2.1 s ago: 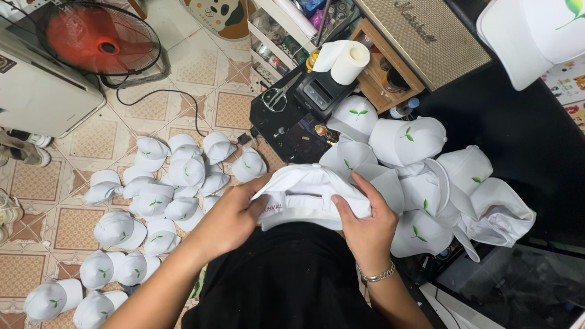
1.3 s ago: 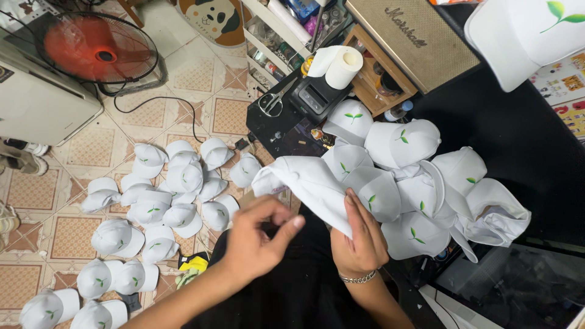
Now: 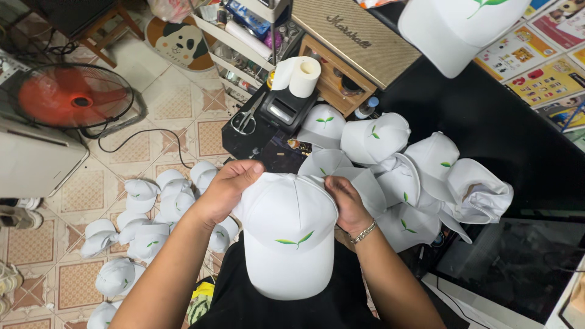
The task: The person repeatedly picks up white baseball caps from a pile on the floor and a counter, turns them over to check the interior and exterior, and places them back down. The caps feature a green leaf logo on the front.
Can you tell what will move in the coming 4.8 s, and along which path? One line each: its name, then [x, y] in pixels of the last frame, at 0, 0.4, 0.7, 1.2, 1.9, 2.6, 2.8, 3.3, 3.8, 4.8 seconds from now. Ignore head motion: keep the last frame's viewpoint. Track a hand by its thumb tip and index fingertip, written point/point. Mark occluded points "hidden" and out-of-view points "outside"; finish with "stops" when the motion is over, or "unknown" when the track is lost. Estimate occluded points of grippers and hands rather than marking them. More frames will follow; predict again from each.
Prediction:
white cap with green leaf logo: [289, 230] [299, 234] [300, 232] [254, 220] [246, 205] [267, 183] [265, 184] [251, 221] [259, 217] [278, 206]
white cap with green leaf logo: [432, 163] [432, 163] [432, 163] [432, 163] [475, 173] [394, 180] [339, 185] [273, 199] [273, 213] [287, 264]
left hand: [259, 169]/[264, 184] [277, 179]/[283, 187] [241, 186]/[267, 190] [236, 233]/[236, 218] [237, 226]/[245, 211] [256, 214]/[271, 197] [261, 210]/[277, 201] [262, 233]/[278, 217] [259, 242]/[275, 215] [235, 235]/[242, 226]
right hand: [329, 180]/[322, 184] [342, 191]/[332, 198] [356, 188]/[327, 188] [340, 183]/[341, 172] [486, 211]/[493, 203] [422, 225]/[429, 215] [361, 229]/[364, 217] [291, 243]/[285, 233] [281, 283]/[266, 255] [354, 245]/[343, 214]

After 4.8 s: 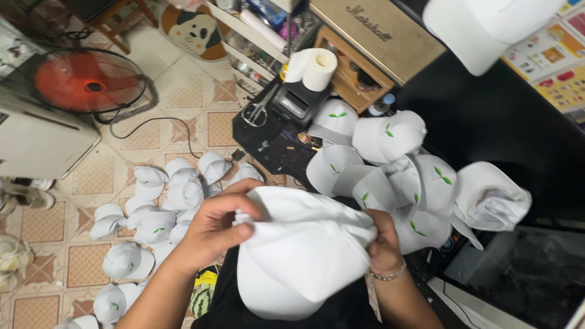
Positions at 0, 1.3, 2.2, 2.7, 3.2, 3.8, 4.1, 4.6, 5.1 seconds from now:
white cap with green leaf logo: [302, 260] [278, 252] [284, 229] [283, 214] [280, 201] [263, 146] [259, 145] [265, 139] [264, 142]
white cap with green leaf logo: [334, 121] [334, 121] [334, 121] [334, 121] [334, 121] [334, 121] [336, 120] [361, 118] [367, 136]
left hand: [255, 228]/[262, 219] [256, 193]/[266, 187] [239, 210]/[242, 191] [258, 222]/[266, 210] [252, 212]/[258, 205] [249, 166]/[251, 158] [245, 170]/[247, 160] [258, 164]/[254, 161] [267, 172]/[263, 167]
right hand: [371, 247]/[361, 214] [334, 202]/[317, 194] [330, 203]/[322, 186] [326, 190]/[310, 185] [313, 201]/[303, 194] [322, 148]/[324, 142] [333, 141]/[331, 136] [387, 144]/[391, 141] [395, 156]/[405, 141]

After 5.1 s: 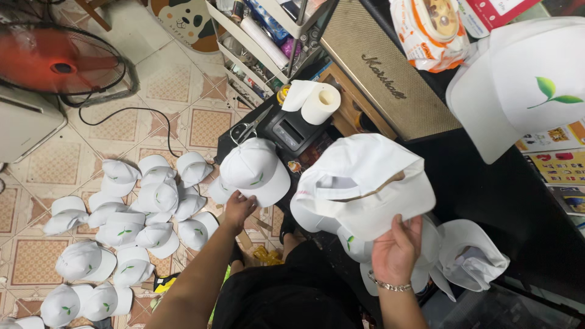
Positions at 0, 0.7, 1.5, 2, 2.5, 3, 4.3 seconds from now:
white cap with green leaf logo: [254, 171] [248, 183] stops
white cap with green leaf logo: [367, 185] [356, 216] [261, 309] [277, 261] [263, 279] [260, 291] [251, 323]
left hand: [254, 196]/[250, 188] [240, 209]/[228, 208] [252, 297]/[260, 278] [231, 321]/[208, 258] [207, 312]/[207, 271] [206, 306]/[206, 282] outside/[260, 314]
right hand: [396, 216]/[408, 198] [387, 249]/[390, 226] [300, 296]/[323, 254] [334, 277]/[341, 269] [301, 286]/[325, 267] [302, 305]/[317, 281] [300, 300]/[306, 280]

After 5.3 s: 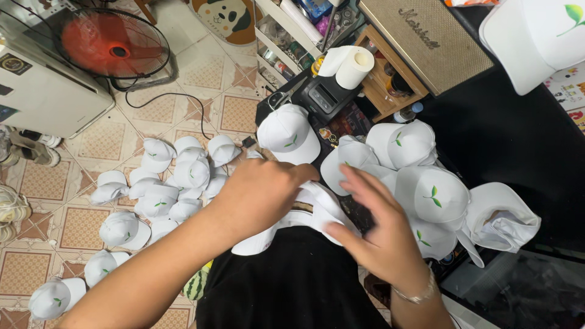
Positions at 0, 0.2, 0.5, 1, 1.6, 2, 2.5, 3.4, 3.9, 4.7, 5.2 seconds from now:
white cap with green leaf logo: [297, 215] [298, 213] [304, 198] [306, 199] [305, 203] [298, 205] [294, 199] [291, 179] [301, 184] [276, 205] [292, 228]
left hand: [292, 186]/[312, 175] [301, 189]/[317, 170] [274, 183]/[296, 156] [265, 184]/[277, 160] [277, 180]/[276, 160] [275, 178]/[272, 161] [278, 190]/[272, 171] [262, 185]/[258, 157] [272, 193]/[265, 168] [234, 171]/[266, 173] [252, 174]/[284, 183]
right hand: [329, 227]/[344, 169] [315, 194]/[315, 176] [324, 189]/[316, 173] [325, 177]/[332, 173] [318, 174]/[328, 167] [309, 184]/[321, 158] [303, 200]/[313, 173] [313, 191]/[330, 167] [322, 187]/[328, 174] [348, 200]/[352, 181] [339, 192]/[324, 191]

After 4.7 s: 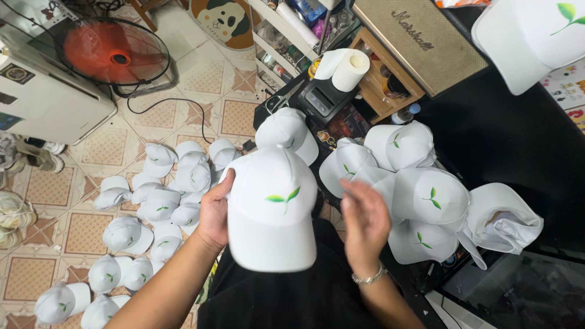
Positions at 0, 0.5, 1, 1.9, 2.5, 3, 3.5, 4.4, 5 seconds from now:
white cap with green leaf logo: [286, 132] [286, 132] [286, 132] [266, 128] [260, 139] [259, 158] [271, 203] hidden hidden
white cap with green leaf logo: [271, 207] [287, 226] [340, 214] [363, 181] [300, 193] [281, 214] [279, 250] [285, 232] [309, 203]
left hand: [229, 173]/[261, 174] [248, 176]/[280, 185] [276, 168]/[273, 171] [267, 147]/[261, 137] [256, 194]/[264, 169] [245, 223]/[261, 189] [237, 245]/[247, 183] [246, 202]/[261, 191] [273, 195]/[284, 202]
right hand: [343, 201]/[347, 182] [336, 192]/[321, 192] [382, 182]/[359, 177] [386, 147]/[369, 145] [326, 143]/[314, 142] [340, 162]/[329, 159] [358, 193]/[351, 196] [347, 191]/[327, 184] [362, 183]/[350, 184]

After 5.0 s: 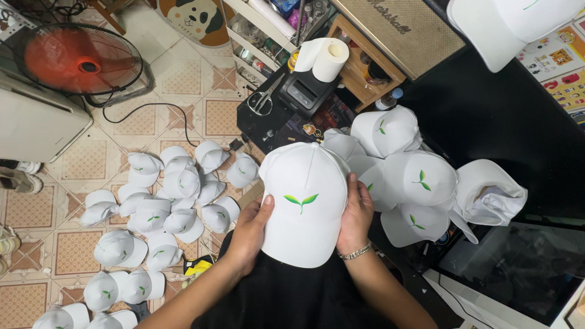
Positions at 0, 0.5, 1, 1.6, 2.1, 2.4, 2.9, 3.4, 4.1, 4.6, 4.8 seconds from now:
white cap with green leaf logo: [303, 203] [309, 206] [284, 179] [259, 126] [258, 125] [263, 123] stops
white cap with green leaf logo: [342, 146] [342, 146] [342, 146] [342, 146] [342, 146] [336, 149] [347, 140] [333, 165] [301, 184] [295, 221] [293, 220]
left hand: [267, 197]/[279, 202] [273, 195]/[289, 201] [251, 178]/[264, 186] [237, 143]/[250, 142] [239, 143]/[242, 147] [241, 147]/[245, 150] [291, 153]/[281, 144] [335, 209]/[349, 180] [322, 231]/[343, 188] [309, 210]/[289, 152] [303, 194]/[294, 165]
right hand: [356, 177]/[344, 179] [348, 185]/[333, 179] [321, 149]/[315, 154] [353, 177]/[353, 171] [346, 158]/[352, 147] [337, 145]/[346, 131] [370, 164]/[374, 160] [359, 196]/[351, 168] [324, 223]/[318, 211] [326, 236]/[315, 213] [332, 213]/[323, 191]

